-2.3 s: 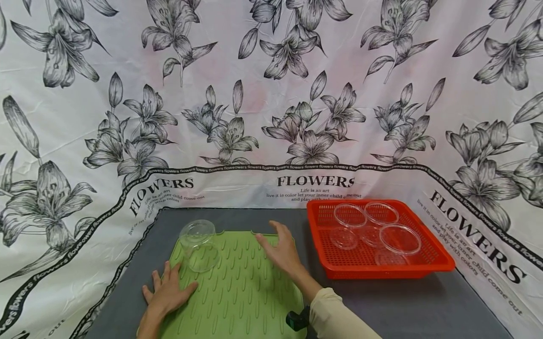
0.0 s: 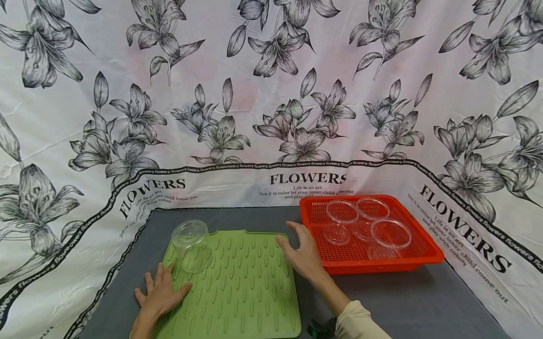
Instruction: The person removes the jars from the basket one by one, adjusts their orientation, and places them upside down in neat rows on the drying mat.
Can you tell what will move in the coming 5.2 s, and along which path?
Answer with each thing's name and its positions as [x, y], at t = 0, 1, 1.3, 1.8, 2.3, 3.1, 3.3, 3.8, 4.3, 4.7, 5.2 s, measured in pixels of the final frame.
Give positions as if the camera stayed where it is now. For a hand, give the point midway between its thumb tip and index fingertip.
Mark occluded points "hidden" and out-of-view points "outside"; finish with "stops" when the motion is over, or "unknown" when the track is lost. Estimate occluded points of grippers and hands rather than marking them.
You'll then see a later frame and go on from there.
clear plastic jar: [387, 244] [387, 244] [387, 244] [387, 244] [387, 244] [386, 242] [387, 242] [390, 239] [390, 233] [388, 228] [385, 224]
left hand: [188, 271] [188, 271] [187, 272] [187, 272] [185, 271] [185, 265] [190, 266] [207, 264] [218, 258] [227, 254] [237, 249]
right hand: [285, 228] [324, 223] [340, 221] [376, 219] [395, 223] [394, 232] [394, 233] [398, 227] [399, 219] [398, 213] [394, 209]

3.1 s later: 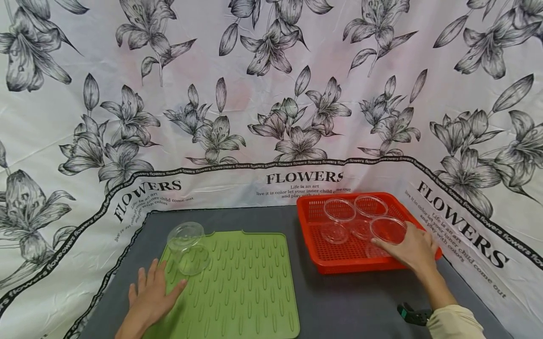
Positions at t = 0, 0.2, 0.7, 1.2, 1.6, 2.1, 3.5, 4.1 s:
clear plastic jar: [384, 240] [384, 240] [388, 237] [387, 231] [385, 226] [381, 222] [340, 227] [327, 235]
left hand: [181, 268] [186, 269] [203, 266] [214, 260] [223, 255] [233, 250] [249, 235] [261, 240]
right hand: [391, 230] [392, 230] [396, 225] [396, 217] [395, 211] [391, 207] [346, 213] [332, 222]

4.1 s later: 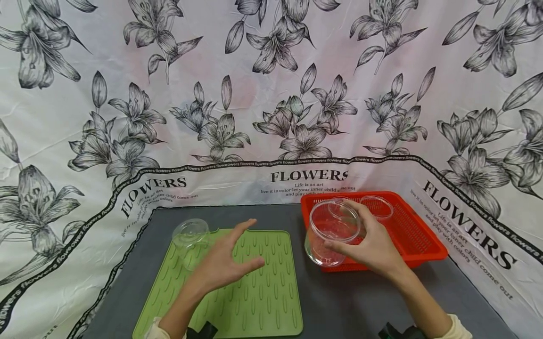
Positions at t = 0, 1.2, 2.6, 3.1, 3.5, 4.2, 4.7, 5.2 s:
clear plastic jar: [332, 234] [310, 249] [293, 259] [290, 262] [288, 264] [279, 257] stops
left hand: [266, 238] [284, 245] [288, 250] [289, 253] [287, 255] [277, 250] stops
right hand: [337, 221] [312, 236] [296, 248] [293, 251] [291, 251] [295, 254] [294, 259] [293, 259]

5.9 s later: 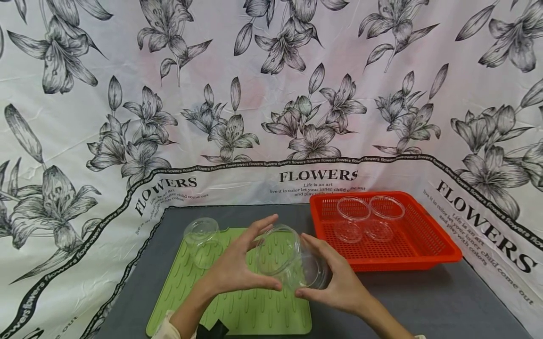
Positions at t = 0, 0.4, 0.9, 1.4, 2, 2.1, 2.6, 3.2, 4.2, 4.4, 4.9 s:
clear plastic jar: [289, 259] [289, 262] [288, 261] [286, 253] [287, 254] [287, 255] [284, 258] [286, 258] [283, 253] [285, 251] [286, 242]
left hand: [283, 249] [293, 260] [290, 260] [276, 246] [272, 248] [271, 248] [269, 251] [270, 255] [246, 258] [238, 263] [195, 267]
right hand: [302, 261] [300, 265] [304, 261] [315, 253] [314, 256] [313, 255] [311, 254] [308, 252] [301, 247] [300, 244] [299, 236]

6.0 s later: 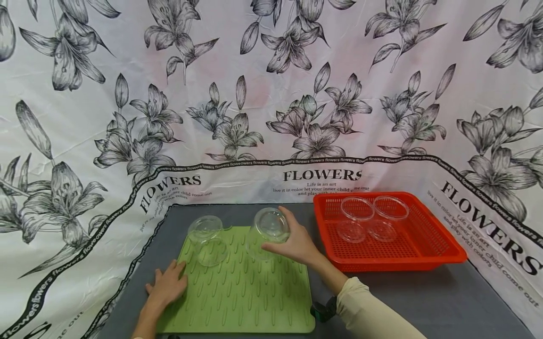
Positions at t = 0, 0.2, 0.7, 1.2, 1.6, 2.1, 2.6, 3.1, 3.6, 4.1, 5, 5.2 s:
clear plastic jar: [269, 234] [265, 235] [254, 237] [250, 237] stops
right hand: [274, 224] [270, 223] [260, 224] [255, 225] [253, 225] [254, 224] [256, 225] [263, 222] [268, 220] [274, 210] [303, 203] [313, 202]

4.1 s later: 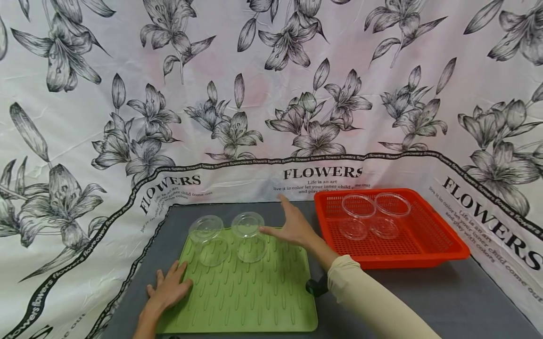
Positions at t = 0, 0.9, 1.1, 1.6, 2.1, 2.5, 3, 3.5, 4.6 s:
left hand: [195, 268] [194, 269] [193, 268] [184, 264] [187, 264] [191, 271] [202, 270] [210, 272] [220, 270]
right hand: [275, 209] [303, 201] [314, 200] [335, 201] [350, 201] [359, 200] [362, 202] stops

